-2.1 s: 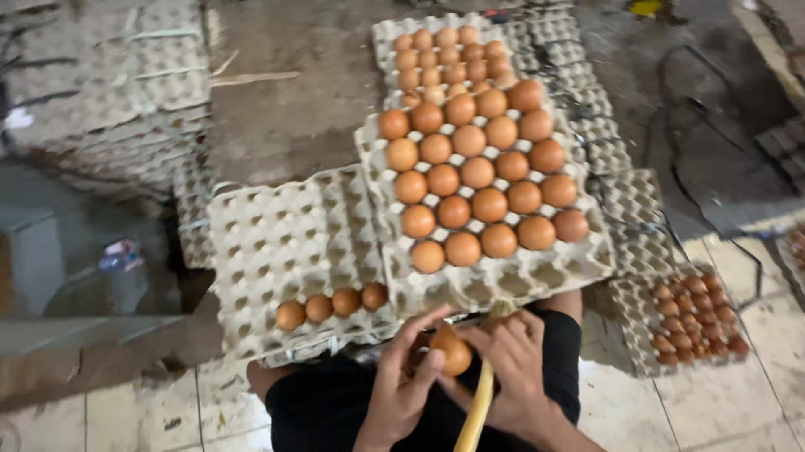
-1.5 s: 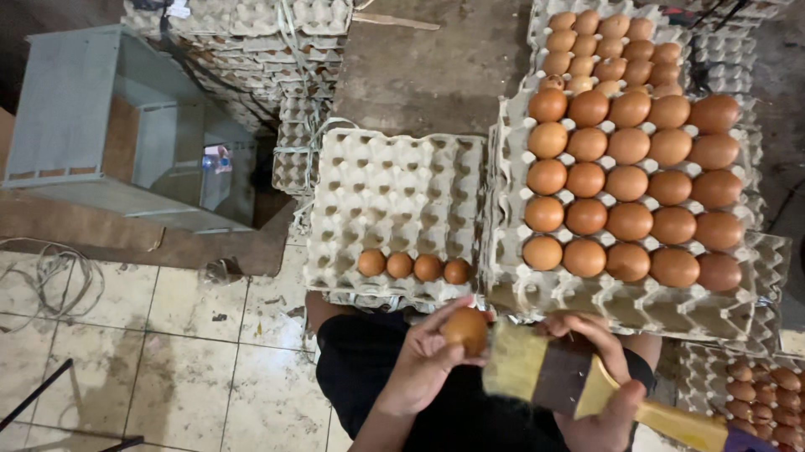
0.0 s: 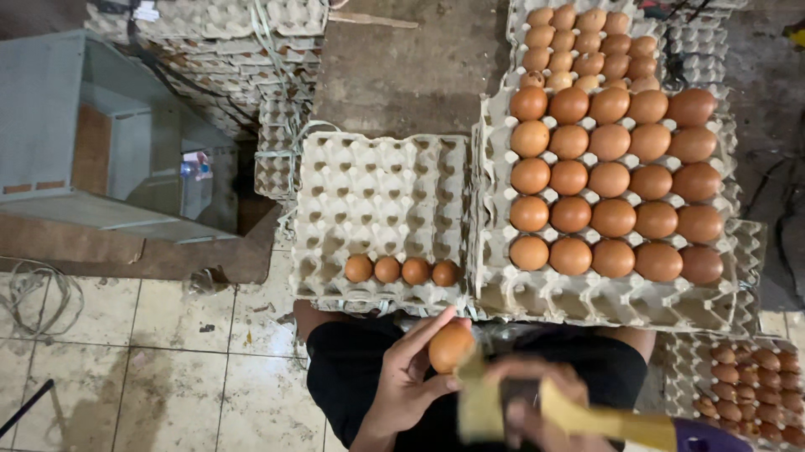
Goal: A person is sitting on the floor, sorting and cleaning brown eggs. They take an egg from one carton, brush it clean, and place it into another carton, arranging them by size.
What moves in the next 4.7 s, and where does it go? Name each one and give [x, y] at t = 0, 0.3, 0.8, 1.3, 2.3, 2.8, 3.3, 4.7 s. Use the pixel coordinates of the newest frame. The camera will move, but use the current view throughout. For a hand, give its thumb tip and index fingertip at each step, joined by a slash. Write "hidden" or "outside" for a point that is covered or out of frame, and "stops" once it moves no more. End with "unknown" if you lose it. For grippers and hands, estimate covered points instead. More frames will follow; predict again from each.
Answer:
wooden brush with purple handle tip: [579, 416] [586, 421] [586, 417] [583, 394] [603, 391] [614, 388] [605, 382] [595, 318]
brown egg: [450, 348] [448, 354] [459, 357] [461, 353] [462, 364] [460, 363] [459, 361] [314, 285]
left hand: [464, 389]/[454, 317] [468, 397]/[456, 332] [471, 395]/[460, 344] [478, 389]/[458, 344] [466, 391]/[468, 342] [478, 401]/[476, 355] [478, 400]/[472, 348] [334, 292]/[310, 279]
right hand: [518, 398]/[500, 369] [518, 406]/[500, 380] [527, 412]/[508, 381] [526, 391]/[505, 363] [531, 387]/[509, 359] [539, 393]/[511, 369] [539, 396]/[511, 373] [539, 308]/[532, 278]

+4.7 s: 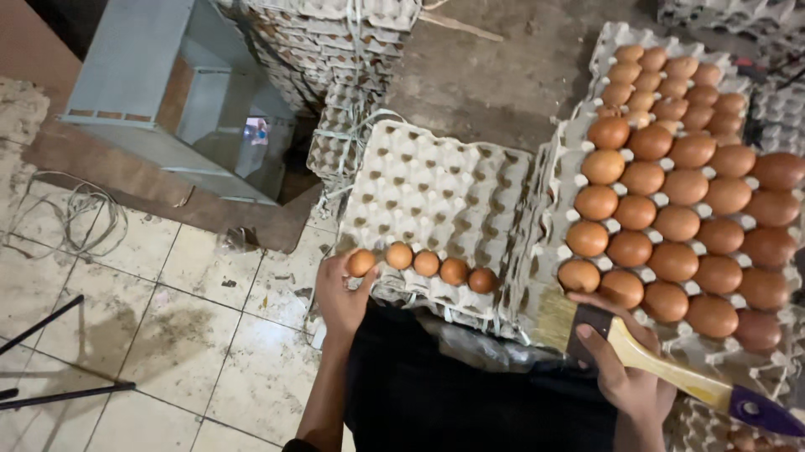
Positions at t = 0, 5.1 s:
wooden brush with purple handle tip: [642, 357] [670, 378]
brown egg: [361, 262] [380, 245]
left hand: [378, 274]/[358, 256] [276, 343]/[262, 290]
right hand: [584, 334]/[582, 304] [607, 348]/[608, 319]

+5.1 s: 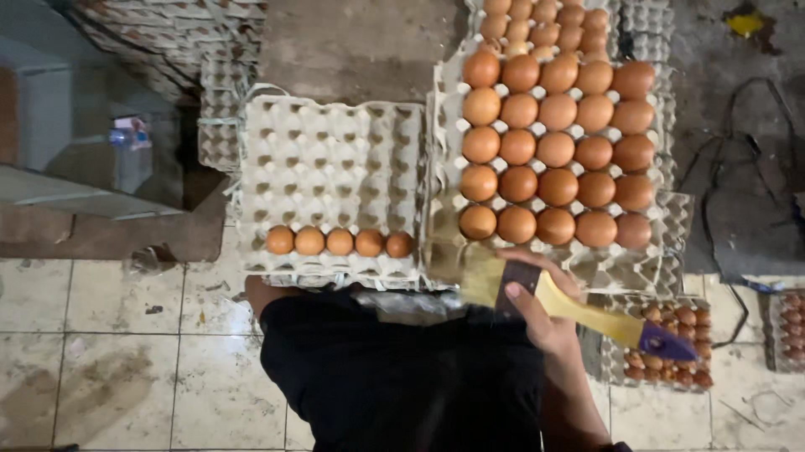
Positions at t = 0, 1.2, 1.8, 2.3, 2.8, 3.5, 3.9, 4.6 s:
wooden brush with purple handle tip: [566, 306] [559, 371] [520, 359] [552, 368] [556, 380] [530, 383] [519, 374] [590, 313]
light brown egg: [477, 222] [482, 229] [411, 325] [435, 322] [440, 324] [429, 321] [366, 287] [246, 248]
left hand: [133, 410]/[90, 359] [492, 257]/[482, 220] [405, 332]/[424, 312] [436, 333]/[453, 311] [409, 338]/[453, 307] [419, 336]/[442, 307] [368, 304]/[357, 273] [263, 245]/[232, 236]
right hand: [512, 293]/[509, 265] [515, 358]/[512, 332] [472, 334]/[478, 304] [492, 344]/[490, 318] [497, 351]/[495, 322] [482, 355]/[484, 335] [480, 364]/[474, 334] [537, 294]/[539, 268]

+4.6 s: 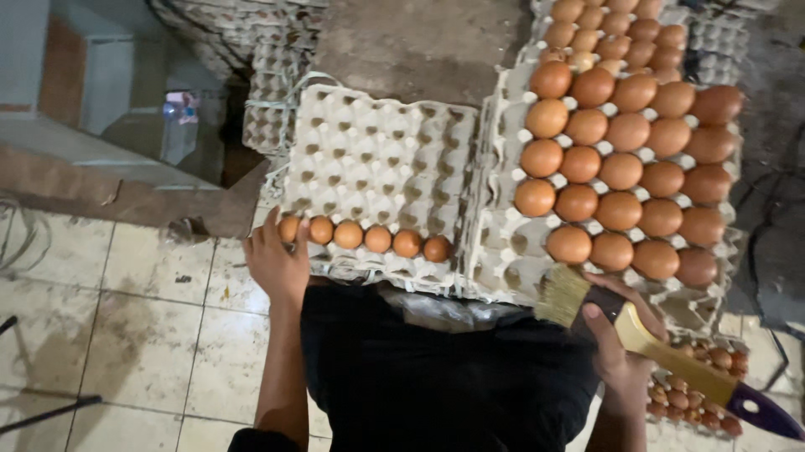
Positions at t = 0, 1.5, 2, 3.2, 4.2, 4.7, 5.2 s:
wooden brush with purple handle tip: [648, 342] [644, 358] [641, 363] [554, 396] [581, 444] [580, 438] [563, 428]
brown egg: [535, 197] [535, 197] [541, 197] [448, 329] [458, 335] [455, 329] [460, 336]
left hand: [307, 228]/[278, 215] [555, 235]/[548, 190] [551, 223]/[539, 182] [442, 329]/[458, 318] [438, 339]/[470, 324] [458, 345]/[464, 318] [440, 354]/[469, 326]
right hand: [591, 313]/[594, 287] [584, 320]/[591, 295] [587, 321]/[597, 292] [506, 365]/[507, 328] [510, 437]/[480, 396] [505, 436]/[475, 394] [495, 415]/[475, 380]

